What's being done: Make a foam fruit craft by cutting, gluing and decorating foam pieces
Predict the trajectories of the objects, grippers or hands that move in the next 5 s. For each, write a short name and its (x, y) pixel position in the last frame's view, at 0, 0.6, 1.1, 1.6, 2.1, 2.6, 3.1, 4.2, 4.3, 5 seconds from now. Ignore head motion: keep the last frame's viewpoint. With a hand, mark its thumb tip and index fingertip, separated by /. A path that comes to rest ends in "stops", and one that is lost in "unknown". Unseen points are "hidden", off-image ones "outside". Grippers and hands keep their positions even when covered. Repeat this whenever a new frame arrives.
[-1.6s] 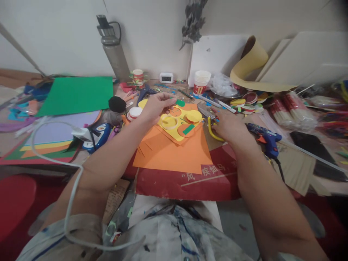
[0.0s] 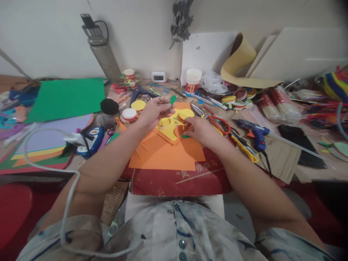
green foam leaf: (173, 99) (175, 102) (180, 108) (175, 102) (175, 101) (175, 102) (174, 101) (189, 113) (191, 110) (194, 109)
orange foam circle: (181, 130) (188, 122) (185, 111) (190, 110) (190, 110) (188, 112) (186, 113) (187, 122) stops
left hand: (174, 105)/(168, 102) (178, 107)/(173, 107) (182, 112)/(174, 110) (176, 106)/(171, 106) (176, 105)/(172, 105) (178, 105)/(172, 106) (177, 104)/(172, 105) (186, 115)/(184, 116) (185, 115)/(182, 114) (186, 120)/(181, 114)
right hand: (185, 131)/(183, 126) (188, 116)/(193, 120) (192, 107)/(189, 102) (190, 107)/(194, 111) (190, 110)/(195, 109) (188, 111)/(192, 110) (188, 113)/(190, 111) (187, 112)/(193, 114) (192, 107)/(198, 109) (191, 105)/(199, 108)

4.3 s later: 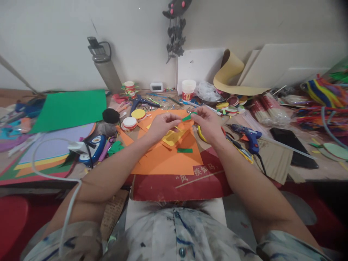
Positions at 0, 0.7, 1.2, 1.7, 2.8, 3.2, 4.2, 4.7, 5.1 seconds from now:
green foam leaf: (186, 118) (189, 117) (187, 119) (171, 105) (185, 114) (183, 118) stops
orange foam circle: (186, 126) (184, 127) (183, 130) (169, 117) (165, 112) stops
blue hot glue gun: (250, 135) (250, 135) (250, 135) (250, 135) (250, 135) (250, 135) (255, 129) (241, 106) (193, 111)
left hand: (182, 122)/(179, 121) (183, 127)/(179, 121) (185, 126)/(178, 127) (171, 112)/(169, 113) (166, 107)/(163, 109) (166, 109)/(163, 110) (169, 111)/(166, 111) (170, 112)/(166, 112) (167, 112)/(167, 110)
right hand: (188, 115)/(193, 117) (187, 113)/(195, 116) (184, 116)/(190, 119) (193, 110)/(194, 115) (185, 118)/(184, 118) (210, 118)/(213, 113) (252, 135)/(255, 136) (220, 119)/(228, 110) (187, 119)/(186, 113)

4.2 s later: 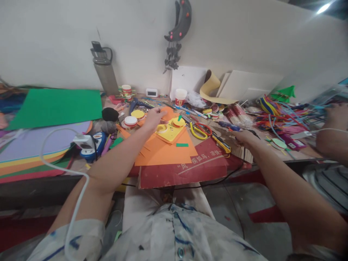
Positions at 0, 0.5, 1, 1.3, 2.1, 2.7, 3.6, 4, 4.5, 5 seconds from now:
blue hot glue gun: (232, 128) (225, 107) (190, 111) stops
right hand: (231, 133)/(233, 134) (210, 117)/(215, 111) (184, 118)/(182, 114) (183, 120)/(182, 113) (183, 121)/(182, 115) (184, 121)/(183, 115) (184, 120)/(184, 115) (184, 121)/(184, 118) (184, 121)/(185, 118) (185, 121)/(184, 116)

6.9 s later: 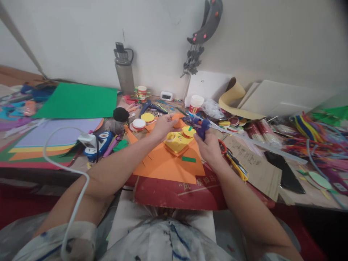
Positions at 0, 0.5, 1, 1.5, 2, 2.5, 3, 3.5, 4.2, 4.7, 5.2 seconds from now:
green foam leaf: (190, 129) (190, 129) (190, 129) (190, 129) (207, 116) (199, 121) (195, 122) (195, 121) (193, 123) (193, 121) (194, 120)
orange foam circle: (178, 120) (177, 118) (175, 118) (177, 119) (180, 124) (184, 128) (184, 129) (185, 129) (184, 130) (184, 128) (185, 127)
blue hot glue gun: (200, 126) (228, 138) (248, 147) (245, 149) stops
left hand: (182, 120)/(181, 119) (178, 119)/(178, 117) (175, 118)/(173, 116) (179, 120)/(179, 117) (180, 124)/(182, 122) (185, 129)/(187, 126) (185, 129)/(189, 126) (186, 130)/(188, 128) (185, 129)/(186, 129) (188, 129)/(185, 128) (186, 126)/(183, 122)

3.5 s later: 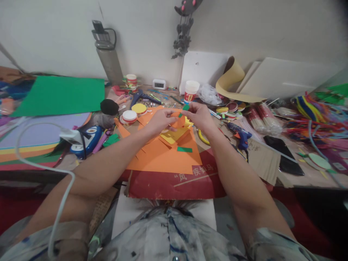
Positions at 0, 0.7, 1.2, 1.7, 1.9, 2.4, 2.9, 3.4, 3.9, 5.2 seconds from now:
green foam leaf: (185, 108) (183, 110) (182, 108) (184, 106) (181, 99) (192, 99) (184, 103) (181, 102) stops
orange foam circle: (178, 119) (177, 120) (177, 118) (177, 116) (175, 110) (180, 106) (176, 114) (175, 116) stops
white paper ring: (162, 128) (162, 128) (162, 128) (162, 128) (162, 128) (162, 128) (164, 127) (169, 122) (168, 119) (176, 114)
left hand: (179, 120)/(182, 117) (178, 118)/(179, 118) (181, 118)/(178, 117) (179, 115)/(175, 111) (177, 111)/(177, 106) (169, 105)/(167, 112) (159, 120)/(160, 121) (169, 116)/(171, 112) (172, 115)/(173, 113) (177, 116)/(175, 111)
right hand: (179, 112)/(186, 113) (176, 112)/(184, 114) (177, 114)/(183, 117) (176, 111)/(183, 114) (179, 111)/(179, 105) (180, 105)/(188, 109) (177, 113)/(182, 113) stops

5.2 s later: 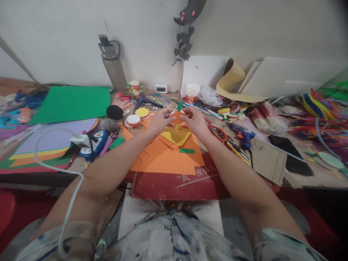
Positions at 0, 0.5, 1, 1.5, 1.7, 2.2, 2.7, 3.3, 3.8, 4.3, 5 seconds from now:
green foam leaf: (180, 107) (182, 107) (179, 106) (179, 107) (178, 108) (181, 108) (181, 106) (167, 103) (166, 103) (167, 105) (174, 111)
orange foam circle: (177, 119) (179, 120) (178, 119) (179, 121) (178, 122) (179, 118) (179, 121) (171, 115) (171, 114) (171, 116) (174, 123)
white paper ring: (177, 116) (179, 117) (177, 115) (178, 118) (177, 118) (176, 115) (177, 118) (170, 116) (170, 115) (171, 117) (173, 124)
left hand: (178, 118)/(177, 113) (181, 118)/(180, 115) (179, 116)/(177, 116) (181, 115)/(177, 119) (180, 114)/(177, 119) (178, 115)/(179, 116) (183, 115)/(178, 117) (171, 112)/(167, 112) (169, 111)/(167, 112) (171, 113)/(168, 114) (172, 120)/(169, 122)
right hand: (180, 116)/(182, 115) (180, 114)/(184, 116) (179, 114)/(181, 115) (179, 116)/(183, 118) (178, 114)/(182, 118) (178, 112)/(184, 115) (180, 112)/(183, 114) (183, 112)/(184, 112) (181, 112)/(183, 112) (181, 108)/(182, 106) (190, 152)/(190, 149)

